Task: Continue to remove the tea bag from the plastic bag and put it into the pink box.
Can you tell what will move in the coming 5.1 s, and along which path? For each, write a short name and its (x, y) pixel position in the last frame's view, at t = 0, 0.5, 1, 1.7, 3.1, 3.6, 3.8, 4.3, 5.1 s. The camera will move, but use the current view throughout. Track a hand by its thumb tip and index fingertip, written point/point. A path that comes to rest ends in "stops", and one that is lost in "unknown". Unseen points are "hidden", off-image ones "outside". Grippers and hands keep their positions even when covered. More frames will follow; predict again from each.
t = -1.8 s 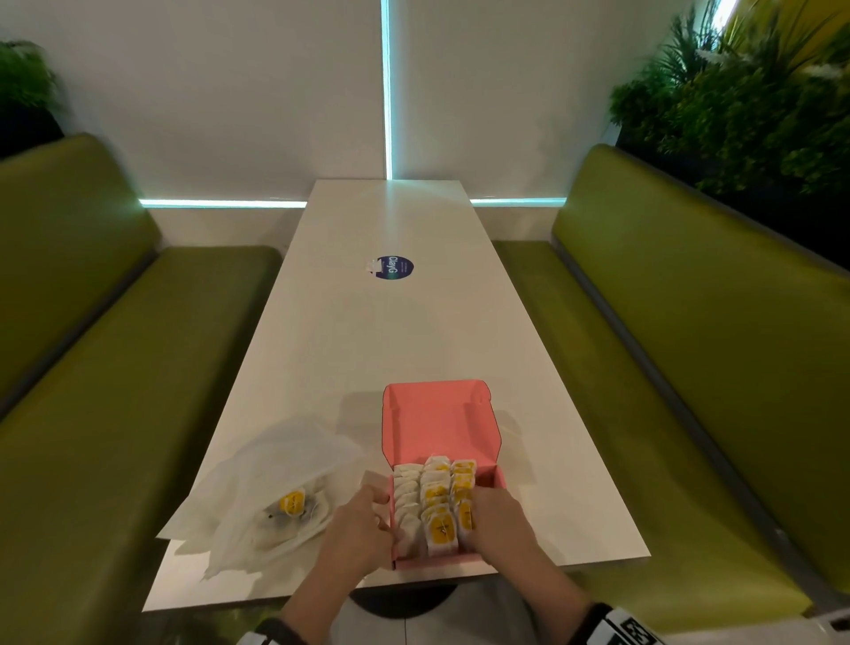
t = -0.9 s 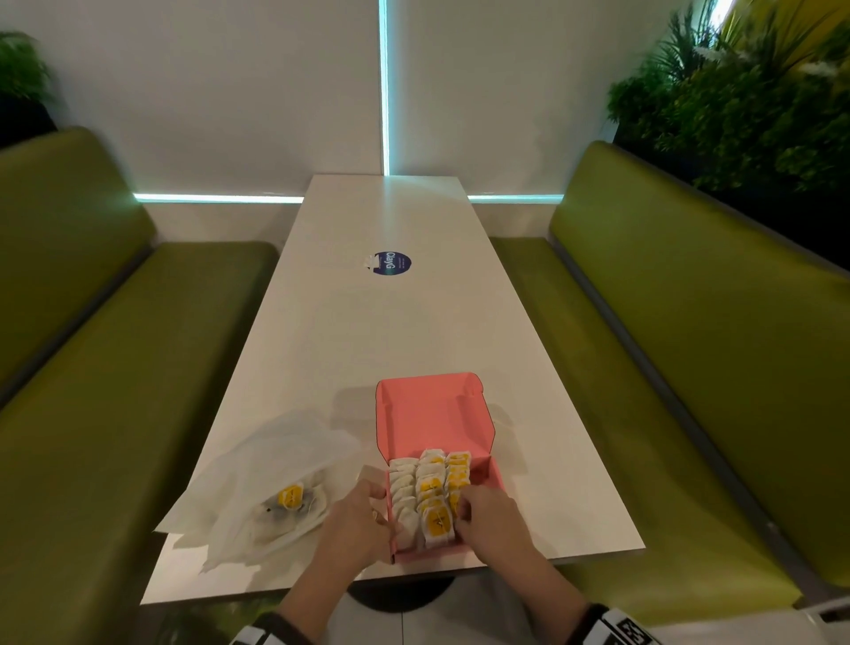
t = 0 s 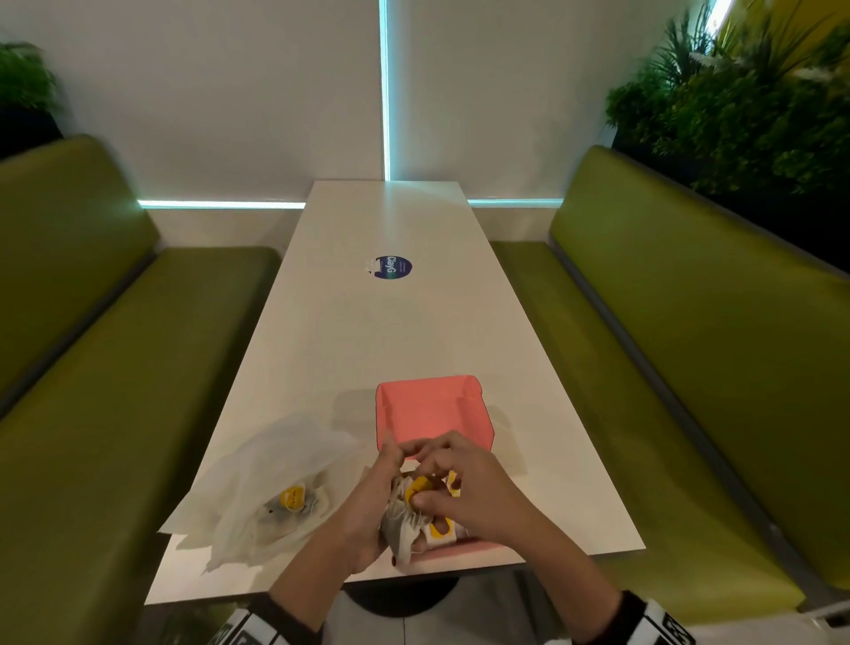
tea bag with yellow tag: (417, 491) (442, 449) (439, 465) (461, 525) (459, 462) (455, 458) (456, 458) (447, 448) (441, 450)
left hand: (397, 431)/(442, 445) (429, 477)/(432, 467) (437, 466)/(435, 469) (392, 442)/(400, 438) (444, 494)/(429, 471) (448, 488)/(435, 462) (441, 485)/(433, 457) (464, 479)/(442, 433) (452, 469)/(452, 460)
right hand: (411, 496)/(411, 482) (445, 442)/(447, 448) (440, 456)/(437, 426) (447, 507)/(451, 500) (459, 443)/(461, 441) (454, 442)/(457, 437) (451, 443)/(457, 436) (450, 432)/(455, 430) (445, 444)/(453, 436)

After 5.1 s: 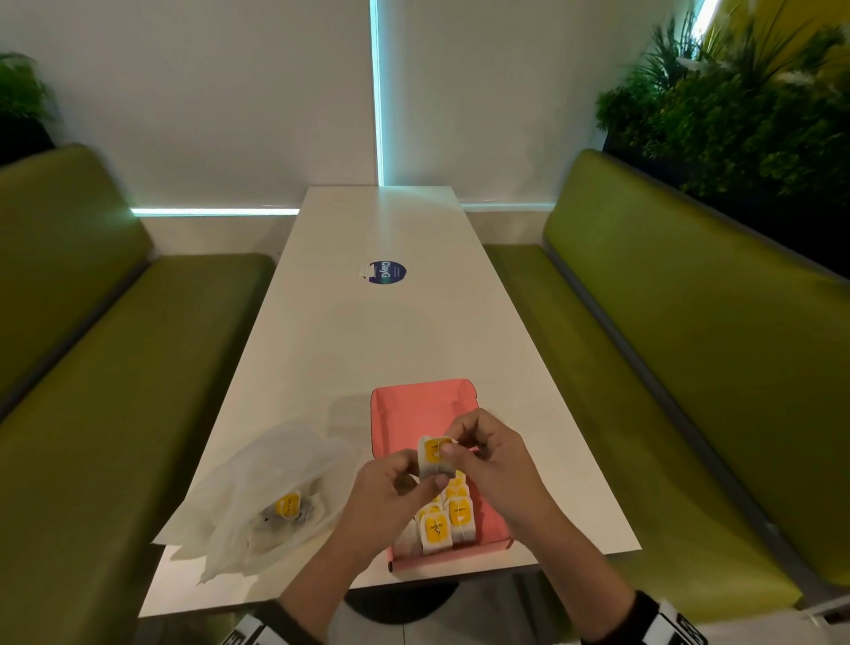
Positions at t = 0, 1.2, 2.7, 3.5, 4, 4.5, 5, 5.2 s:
tea bag with yellow tag: (436, 455) (465, 520) stops
tea bag with yellow tag: hidden hidden hidden (369, 525) (382, 512) (396, 515) (404, 461) (412, 469)
left hand: (446, 474)/(446, 465) (384, 524)/(371, 484) (388, 511)/(384, 513) (364, 442)/(397, 466) (370, 426)/(418, 453) (378, 433)/(430, 458) (410, 461)/(418, 462) (419, 475)/(427, 453)
right hand: (440, 449)/(447, 441) (470, 526)/(470, 527) (446, 504)/(452, 499) (433, 491)/(439, 487) (393, 509)/(389, 487) (393, 496)/(397, 493) (444, 422)/(443, 449) (427, 439)/(436, 465)

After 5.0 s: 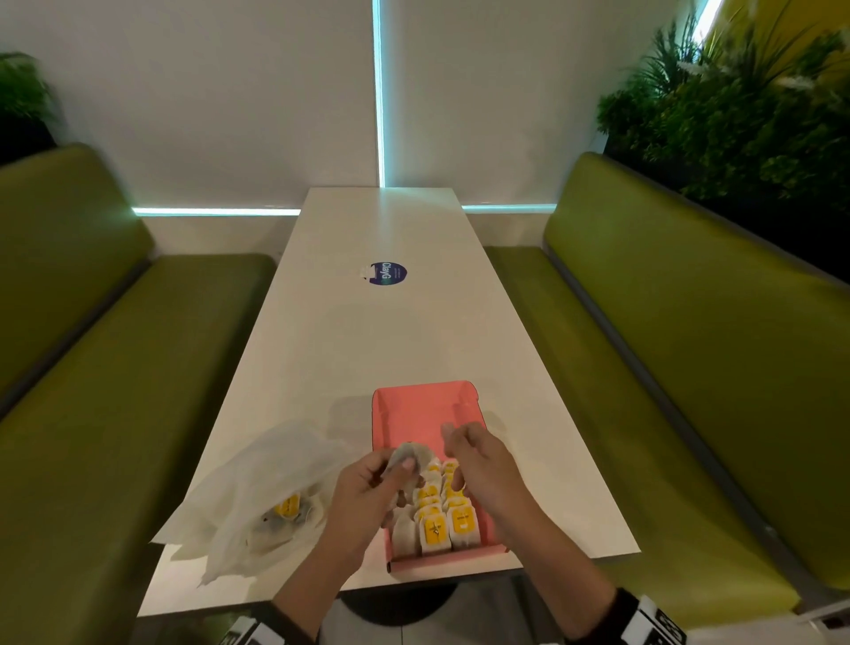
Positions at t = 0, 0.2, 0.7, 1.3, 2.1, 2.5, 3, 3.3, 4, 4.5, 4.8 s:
tea bag with yellow tag: (404, 461) (411, 469) (419, 483) (429, 501) (441, 457) (442, 455) (444, 446) (449, 438) (487, 489) (473, 541) (473, 538)
left hand: (410, 461)/(417, 463) (419, 475)/(426, 454) (386, 442)/(402, 442) (432, 497)/(425, 510) (427, 491)/(432, 478) (435, 494)/(435, 491) (444, 495)/(453, 478) (423, 463)/(432, 451) (466, 510)/(464, 487) (460, 527)/(454, 489) (456, 526)/(456, 490)
right hand: (444, 423)/(443, 450) (427, 440)/(435, 466) (468, 470)/(472, 482) (433, 484)/(437, 481) (436, 472)/(437, 457) (440, 458)/(444, 457) (443, 447)/(443, 450) (449, 443)/(449, 441) (477, 499)/(477, 486) (464, 553)/(468, 533) (461, 531)/(465, 531)

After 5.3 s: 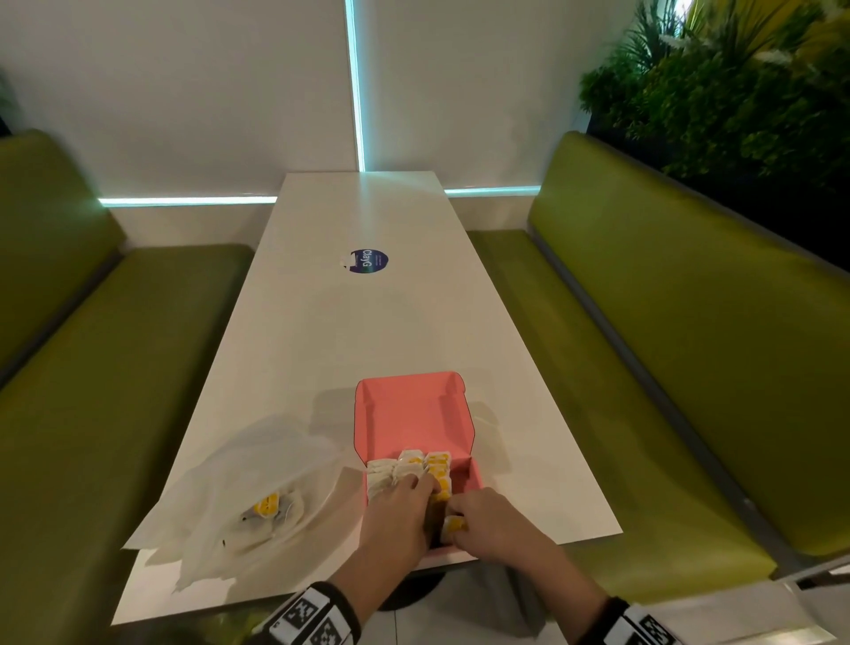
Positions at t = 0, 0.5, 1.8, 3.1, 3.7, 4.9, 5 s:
tea bag with yellow tag: (454, 527) (454, 526) hidden (433, 511) (434, 513) (438, 521) (438, 521)
left hand: (436, 511)/(437, 476) (431, 511)/(437, 476) (432, 511)/(432, 475) (423, 539)/(416, 520) (396, 505)/(384, 505) (372, 521)/(358, 512) (372, 522)/(356, 511)
right hand: (444, 522)/(446, 518) (453, 523)/(444, 512) (446, 526)/(444, 528) (439, 492)/(444, 499) (447, 498)/(441, 499) (439, 478)/(445, 460) (437, 488)/(443, 466)

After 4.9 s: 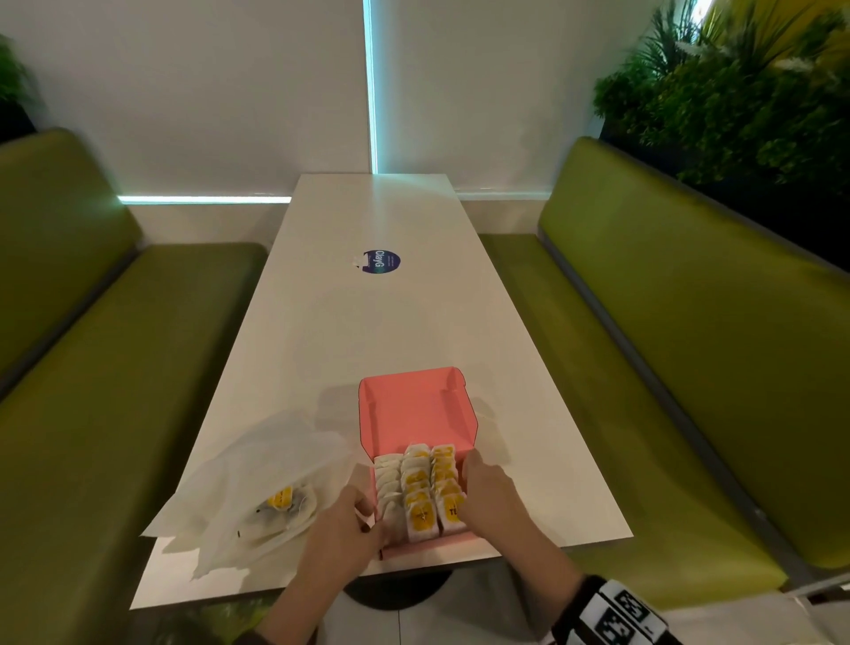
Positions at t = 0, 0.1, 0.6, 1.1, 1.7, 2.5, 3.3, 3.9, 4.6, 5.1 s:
tea bag with yellow tag: hidden hidden (376, 501) (404, 495) (423, 455) (426, 478) (418, 475) (432, 467) (435, 454) (442, 458)
left hand: (384, 516)/(370, 507) (384, 517)/(368, 506) (365, 437)/(380, 453) (375, 427)/(414, 420) (424, 465)/(423, 455) (430, 481)/(420, 473) (420, 471)/(412, 452) (419, 468)/(434, 458) (421, 454)/(431, 452) (442, 472)/(436, 448)
right hand: (450, 476)/(456, 459) (448, 486)/(454, 465) (430, 477)/(434, 462) (409, 506)/(403, 487) (430, 458)/(436, 455) (430, 493)/(446, 446) (452, 484)/(435, 490) (433, 474)/(438, 480) (432, 486)/(435, 469) (442, 453)/(442, 453)

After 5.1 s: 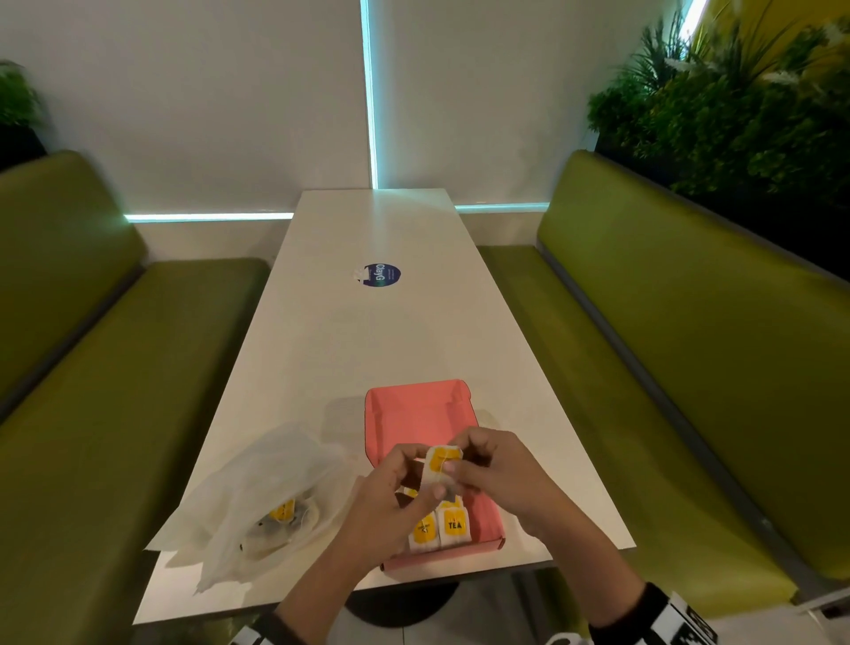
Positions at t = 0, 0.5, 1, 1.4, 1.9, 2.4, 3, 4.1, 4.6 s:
tea bag with yellow tag: (442, 468) (440, 466) (477, 468) (474, 470) (470, 471) (467, 473) (468, 469) hidden (470, 470)
left hand: (442, 482)/(436, 458) (443, 482)/(440, 476) (397, 544)/(382, 501) (384, 546)/(372, 495) (389, 551)/(387, 523) (391, 547)/(386, 514) (391, 550)/(386, 519) (291, 549)/(295, 533) (245, 526)/(225, 469)
right hand: (442, 463)/(442, 463) (436, 475)/(442, 446) (478, 467)/(478, 459) (473, 462)/(467, 460) (468, 474)/(463, 470) (468, 462)/(472, 457) (481, 465)/(485, 438) (440, 450)/(434, 443) (305, 498)/(294, 472)

